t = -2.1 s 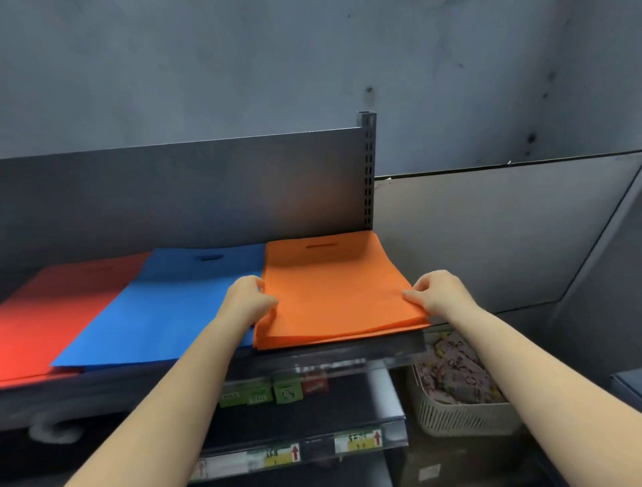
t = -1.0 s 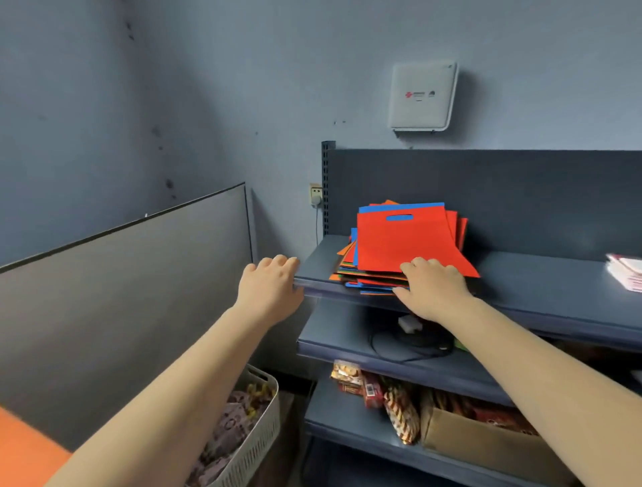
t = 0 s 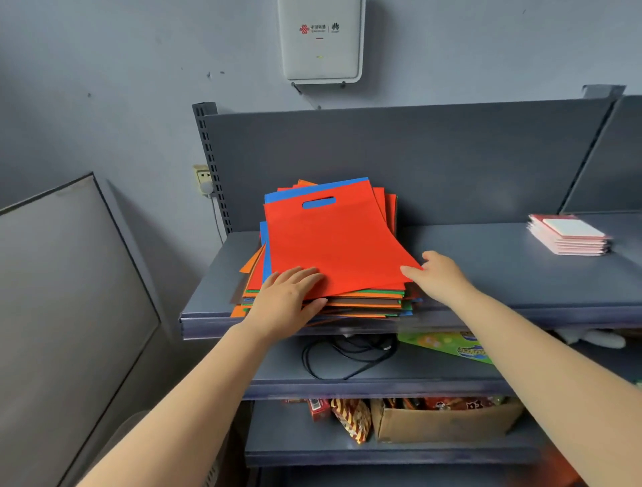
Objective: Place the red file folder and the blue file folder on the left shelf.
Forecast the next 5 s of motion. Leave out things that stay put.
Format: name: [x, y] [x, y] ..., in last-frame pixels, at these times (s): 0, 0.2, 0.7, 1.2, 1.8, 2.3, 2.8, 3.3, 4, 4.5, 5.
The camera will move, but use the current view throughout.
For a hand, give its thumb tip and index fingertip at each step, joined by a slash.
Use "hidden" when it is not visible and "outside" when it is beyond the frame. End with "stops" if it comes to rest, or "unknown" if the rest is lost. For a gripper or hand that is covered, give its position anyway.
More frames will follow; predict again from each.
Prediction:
red file folder bag: [336, 241] [341, 238] [379, 250] [361, 255] [344, 253] [310, 268] [62, 442] hidden hidden hidden hidden
blue file folder bag: [316, 188] [316, 188] [294, 237] [285, 233] [250, 253] [138, 280] hidden hidden hidden hidden hidden
left hand: [324, 294]/[323, 267] [325, 290]/[334, 270] [288, 272]/[269, 269] [252, 269]/[241, 270] [199, 286]/[213, 255] [25, 427]/[17, 368] unknown
right hand: [399, 266]/[417, 259] [403, 260]/[412, 265] [452, 277]/[455, 272] [423, 279]/[424, 280] [418, 286]/[410, 262] [385, 321]/[381, 294] [256, 446]/[243, 425] unknown

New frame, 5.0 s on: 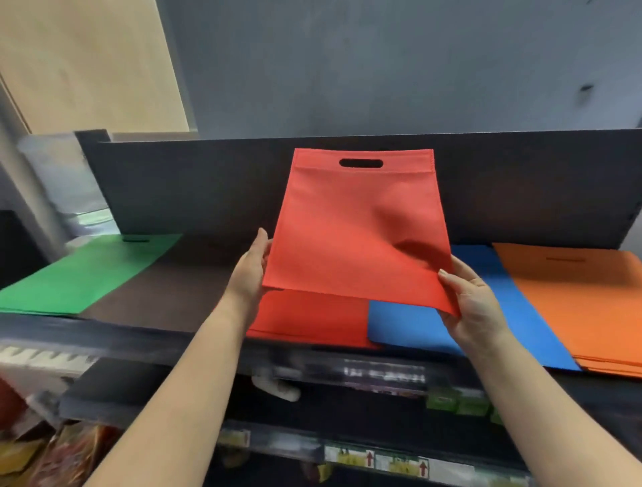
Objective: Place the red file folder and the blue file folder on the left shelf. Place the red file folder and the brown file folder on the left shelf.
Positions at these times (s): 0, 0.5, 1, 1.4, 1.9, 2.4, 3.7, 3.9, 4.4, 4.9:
red file folder bag: [361, 226] [284, 277] [294, 286] [294, 294] stops
left hand: [268, 232]/[297, 248] [237, 296]/[236, 291] [251, 291]/[244, 277] [389, 269]/[385, 240] outside outside unknown
right hand: [434, 273]/[432, 250] [353, 294]/[355, 279] [370, 301]/[377, 287] [469, 300]/[479, 278] outside unknown

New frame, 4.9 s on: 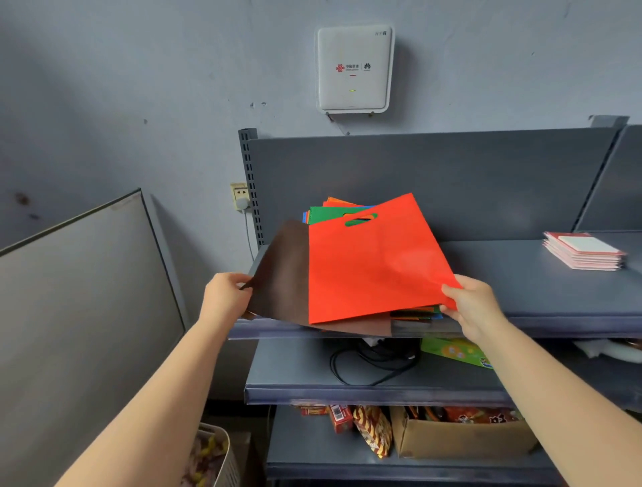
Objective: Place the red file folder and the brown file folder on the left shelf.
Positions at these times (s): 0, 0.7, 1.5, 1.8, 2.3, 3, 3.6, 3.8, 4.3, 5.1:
red file folder bag: [373, 264] [297, 251] hidden hidden hidden hidden hidden hidden hidden hidden
brown file folder bag: [288, 276] [162, 267] hidden hidden hidden hidden hidden hidden hidden hidden
left hand: [241, 292]/[257, 284] [51, 337]/[55, 311] unknown
right hand: [440, 285]/[436, 272] [365, 321]/[366, 308] unknown

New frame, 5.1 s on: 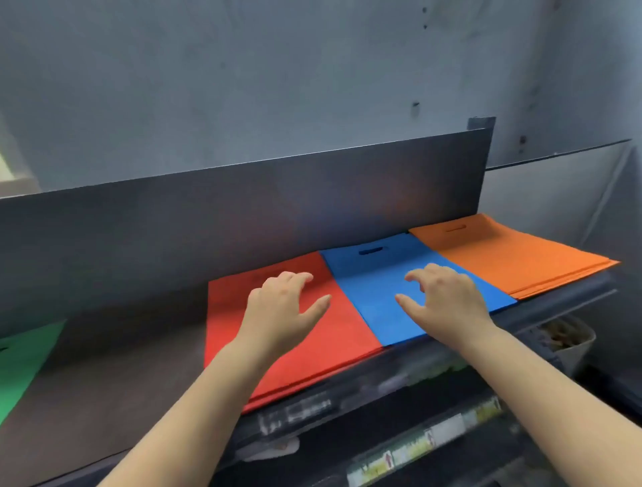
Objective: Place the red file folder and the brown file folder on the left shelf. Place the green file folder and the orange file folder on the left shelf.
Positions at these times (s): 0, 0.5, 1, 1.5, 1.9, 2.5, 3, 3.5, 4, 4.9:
left hand: [327, 293]/[311, 270] [572, 238]/[551, 203] outside outside outside outside outside outside outside [616, 192]/[638, 182]
right hand: [394, 288]/[403, 268] [638, 251]/outside outside outside outside outside outside outside outside outside

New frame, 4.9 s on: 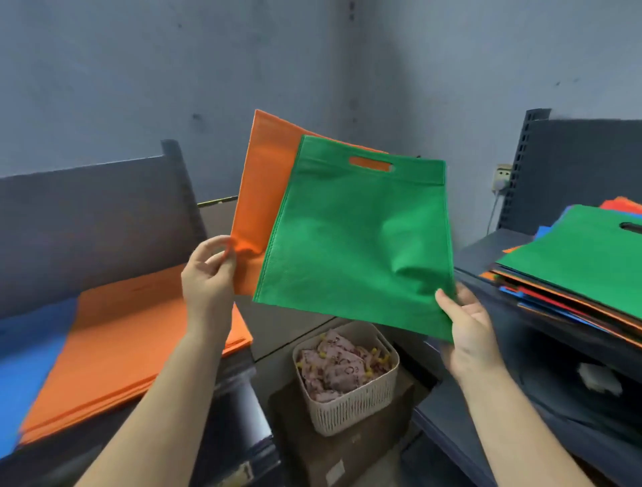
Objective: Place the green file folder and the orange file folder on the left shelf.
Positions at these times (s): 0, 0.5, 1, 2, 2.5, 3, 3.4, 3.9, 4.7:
green file folder bag: [361, 236] [175, 237] [106, 226] hidden hidden hidden hidden hidden hidden
orange file folder bag: [269, 196] [15, 341] [157, 332] outside stops
left hand: [231, 251]/[234, 241] outside [61, 349]/[67, 340] unknown
right hand: [431, 294]/[428, 277] [255, 299]/[241, 285] [218, 273]/[204, 255] outside unknown

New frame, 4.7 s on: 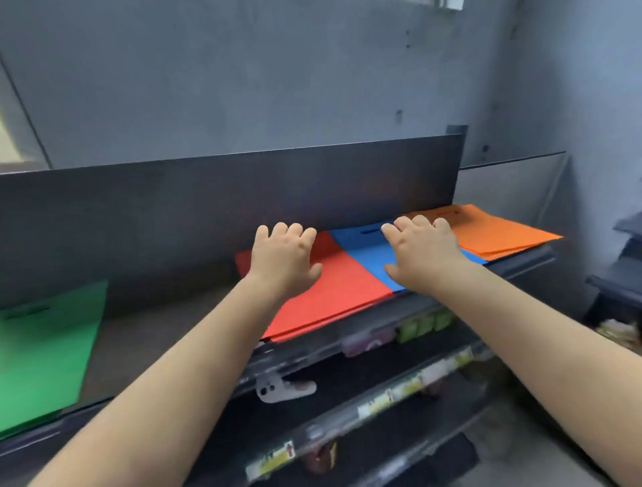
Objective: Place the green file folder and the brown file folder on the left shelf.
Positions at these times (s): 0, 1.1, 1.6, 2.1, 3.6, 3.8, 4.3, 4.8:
brown file folder bag: hidden hidden hidden hidden outside outside outside [586, 186]
left hand: [321, 258]/[310, 230] outside outside outside outside outside [624, 178]/[627, 173] [553, 198]/[563, 192]
right hand: [381, 255]/[385, 229] outside outside outside outside outside outside outside

